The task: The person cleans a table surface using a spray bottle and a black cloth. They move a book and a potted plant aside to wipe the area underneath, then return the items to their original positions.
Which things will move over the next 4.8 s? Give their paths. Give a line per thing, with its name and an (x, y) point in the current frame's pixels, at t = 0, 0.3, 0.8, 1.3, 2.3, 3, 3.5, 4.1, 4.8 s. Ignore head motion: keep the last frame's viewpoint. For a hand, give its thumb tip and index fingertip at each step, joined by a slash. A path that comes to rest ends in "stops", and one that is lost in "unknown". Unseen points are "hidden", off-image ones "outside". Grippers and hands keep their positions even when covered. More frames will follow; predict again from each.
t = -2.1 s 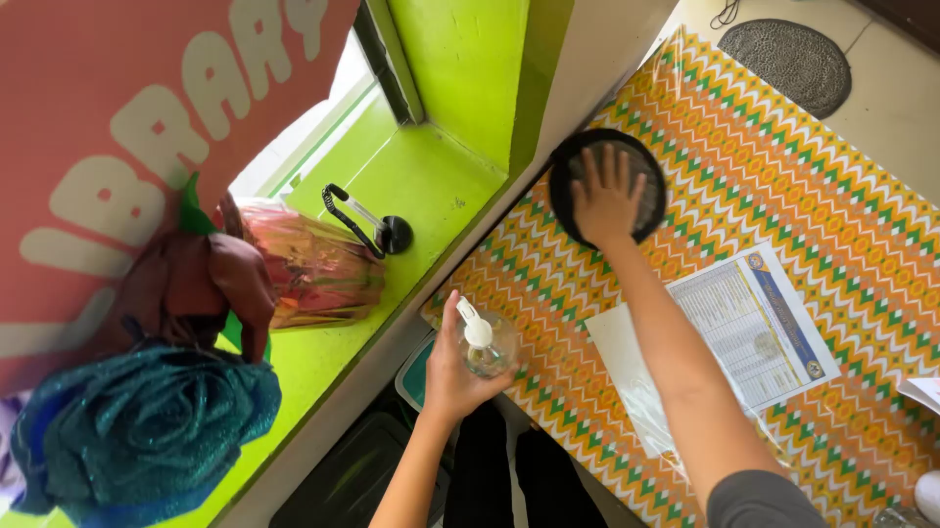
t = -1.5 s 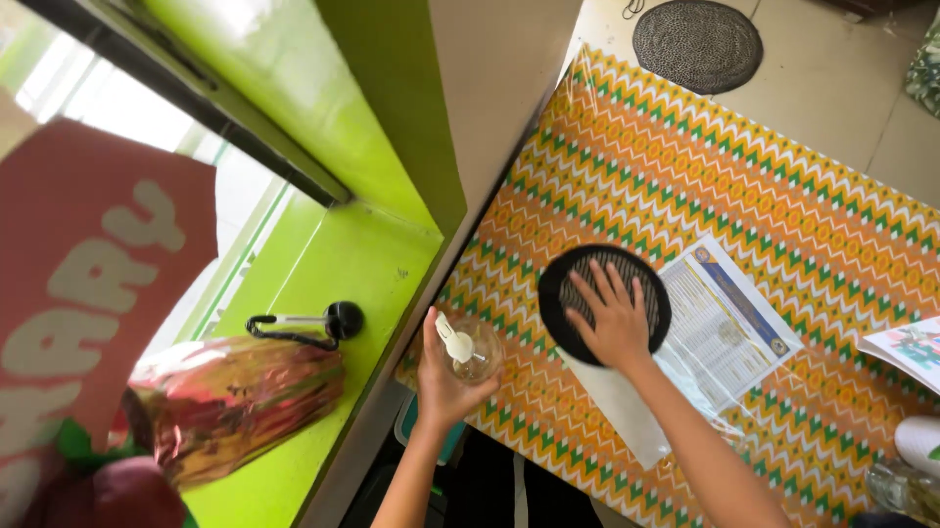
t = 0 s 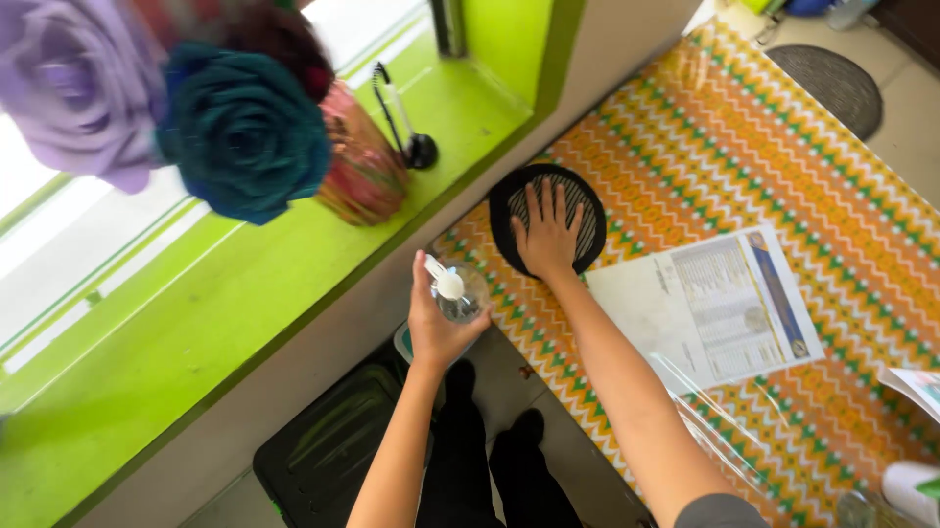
round black cloth: (548, 220) (535, 227) (566, 233) (557, 304) (583, 274) (421, 258) (476, 254) (629, 321) (576, 332)
clear spray bottle: (458, 292) (451, 295) (438, 307) (465, 309) (502, 314) (429, 350) (427, 366) (479, 320) (490, 322)
left hand: (487, 307)/(415, 253) (481, 315)/(411, 258) (467, 329)/(400, 267) (494, 331)/(428, 269) (528, 337)/(469, 272) (462, 368)/(382, 316) (461, 379)/(373, 334) (504, 349)/(450, 268) (496, 365)/(490, 262)
right hand: (512, 221)/(525, 187) (504, 222)/(523, 189) (536, 222)/(552, 194) (527, 313)/(521, 281) (553, 271)/(554, 243) (437, 271)/(434, 248) (460, 249)/(449, 229) (590, 317)/(604, 285) (542, 333)/(548, 303)

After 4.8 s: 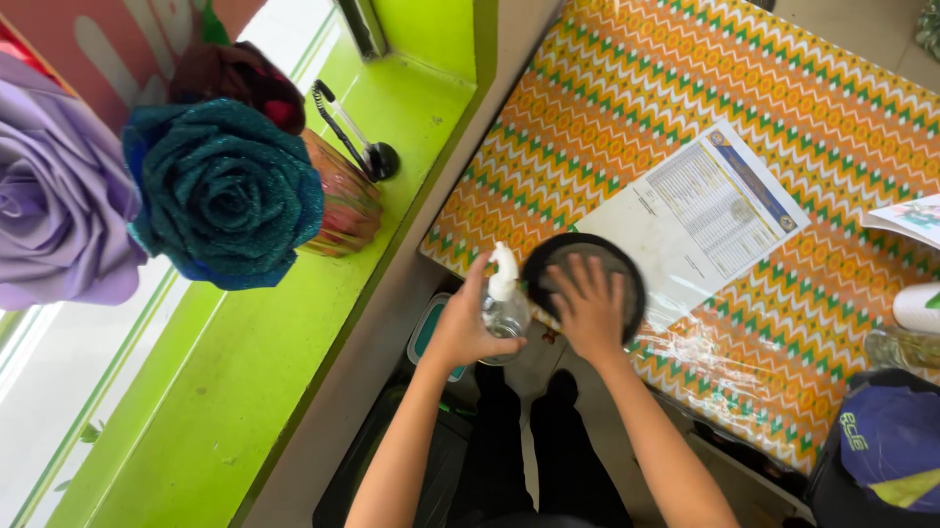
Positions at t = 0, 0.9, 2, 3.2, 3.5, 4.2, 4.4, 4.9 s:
round black cloth: (583, 289) (707, 313) (537, 263) (494, 193) (635, 246) (596, 228) (572, 179) (524, 243)
clear spray bottle: (504, 305) (636, 352) (468, 263) (442, 259) (483, 261) (489, 240) (482, 240) (480, 235)
left hand: (523, 344)/(486, 248) (657, 378)/(616, 294) (501, 285)/(422, 221) (473, 280)/(399, 214) (508, 286)/(446, 215) (519, 256)/(449, 202) (509, 257)/(440, 200) (510, 254)/(436, 195)
right hand: (551, 301)/(548, 271) (671, 311)/(683, 280) (504, 286)/(495, 251) (463, 199)/(469, 166) (595, 253)/(607, 218) (562, 236)/(560, 205) (536, 178)/(543, 149) (504, 270)/(484, 255)

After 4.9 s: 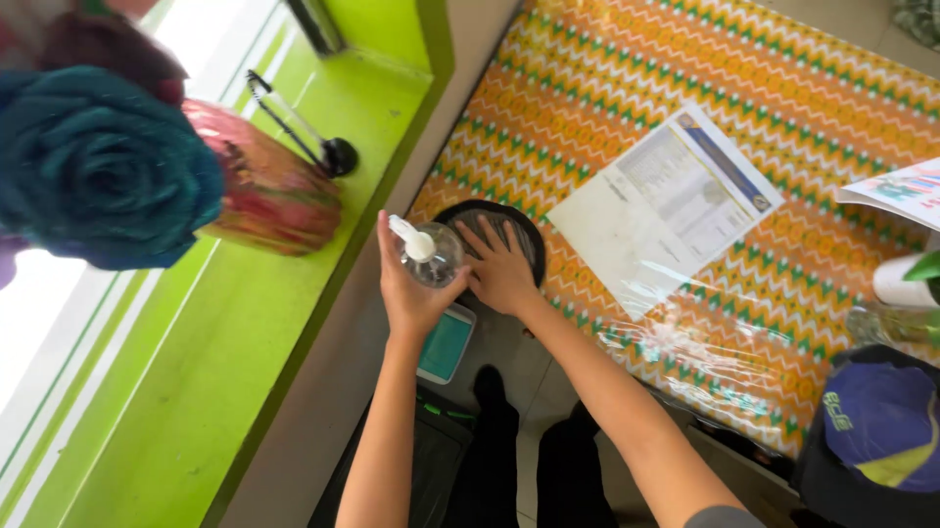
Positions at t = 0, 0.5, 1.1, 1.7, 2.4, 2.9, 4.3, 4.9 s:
round black cloth: (489, 249) (684, 299) (478, 192) (727, 293) (774, 116) (770, 237) (796, 193) (756, 162)
clear spray bottle: (429, 252) (423, 257) (426, 250) (535, 243) (550, 229) (603, 227) (648, 161) (603, 138)
left hand: (464, 269)/(376, 214) (457, 269)/(369, 223) (459, 267)/(381, 207) (559, 264)/(504, 199) (577, 247)/(504, 196) (627, 252)/(570, 184) (658, 198)/(626, 107) (618, 174)/(584, 84)
right hand: (471, 280)/(449, 265) (639, 303)/(643, 270) (458, 210)/(452, 175) (626, 307)/(635, 274) (666, 150)/(675, 118) (638, 259)/(646, 226) (626, 237)/(649, 195) (604, 221)/(626, 180)

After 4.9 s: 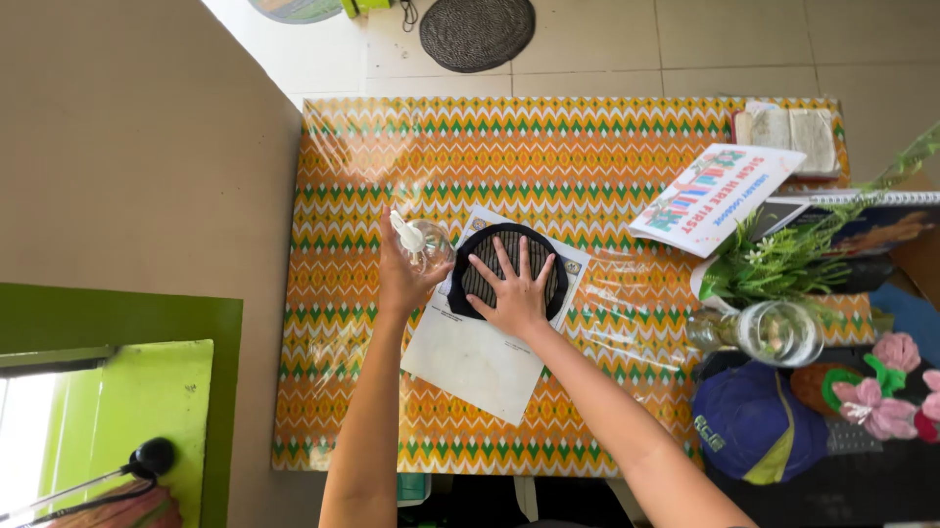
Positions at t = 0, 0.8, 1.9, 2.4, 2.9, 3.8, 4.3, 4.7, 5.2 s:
round black cloth: (508, 274) (520, 285) (547, 314) (547, 314) (547, 314) (612, 315) (632, 324) (644, 335) (618, 201)
library logbook sign: (715, 197) (715, 197) (638, 190) (557, 229) (540, 258) (524, 280) (525, 278) (522, 265) (516, 272)
left hand: (453, 265)/(384, 208) (438, 283)/(359, 262) (552, 288)/(546, 261) (512, 273)/(515, 268) (488, 285)/(478, 276) (464, 275)/(455, 263) (529, 291)/(520, 270) (542, 294)/(530, 259) (541, 294)/(529, 262)
right hand: (469, 300)/(470, 258) (503, 289)/(523, 250) (644, 246)/(634, 238) (603, 272)/(621, 245) (622, 268)/(610, 260) (586, 348)/(582, 331) (622, 322)/(627, 298) (601, 341)/(625, 303) (585, 216)/(595, 186)

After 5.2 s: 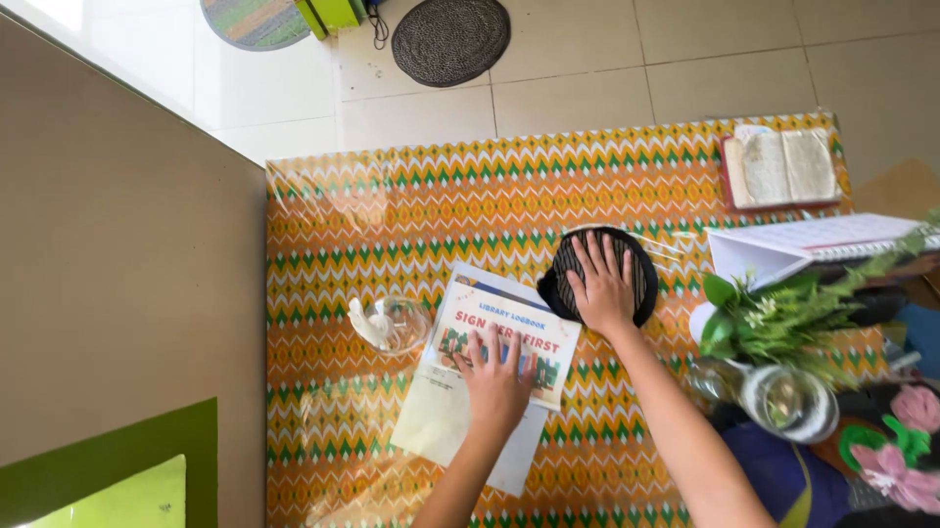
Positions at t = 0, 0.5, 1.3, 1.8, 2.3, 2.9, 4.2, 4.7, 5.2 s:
round black cloth: (601, 277) (537, 182) (624, 409) (627, 413) (637, 402) (637, 389) (663, 442) (532, 496) (424, 466)
clear spray bottle: (395, 326) (395, 326) (395, 326) (399, 318) (412, 416) outside (579, 523) outside outside
library logbook sign: (502, 342) (504, 346) (501, 355) (517, 368) stops
left hand: (531, 363)/(515, 331) (532, 366)/(516, 333) (522, 368)/(505, 332) (431, 348)/(351, 297) (446, 453)/(362, 402) outside outside/(540, 492) outside outside
right hand: (569, 271)/(575, 237) (515, 179)/(522, 147) (597, 393)/(616, 359) (602, 394)/(622, 362) (606, 386)/(622, 350) (551, 403)/(546, 372) (622, 430)/(619, 397) (507, 491)/(480, 473) (403, 461)/(382, 433)

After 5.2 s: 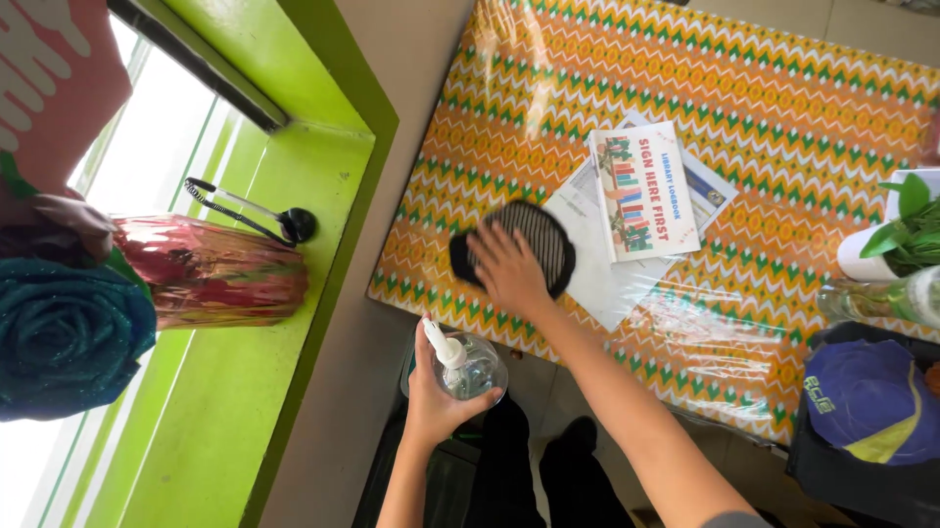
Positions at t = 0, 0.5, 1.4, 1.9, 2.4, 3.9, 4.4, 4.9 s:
round black cloth: (515, 252) (534, 287) (534, 287) (534, 287) (574, 326) (540, 226) (460, 286) (419, 237)
clear spray bottle: (466, 364) (491, 366) (488, 365) (489, 361) (458, 343) (469, 343) (444, 344) (428, 344)
library logbook sign: (643, 191) (618, 191) (621, 176) (612, 179) stops
left hand: (496, 389)/(421, 312) (522, 397)/(456, 315) (519, 392)/(447, 315) (519, 386)/(445, 312) (490, 364)/(415, 294) (497, 360)/(421, 294) (475, 366)/(396, 298) (462, 369)/(377, 300)
right hand: (478, 271)/(471, 238) (603, 255)/(607, 222) (619, 237)/(614, 209) (547, 272)/(550, 236) (547, 351)/(561, 305) (517, 233)/(526, 202) (449, 323)/(428, 285) (402, 248)/(395, 211)

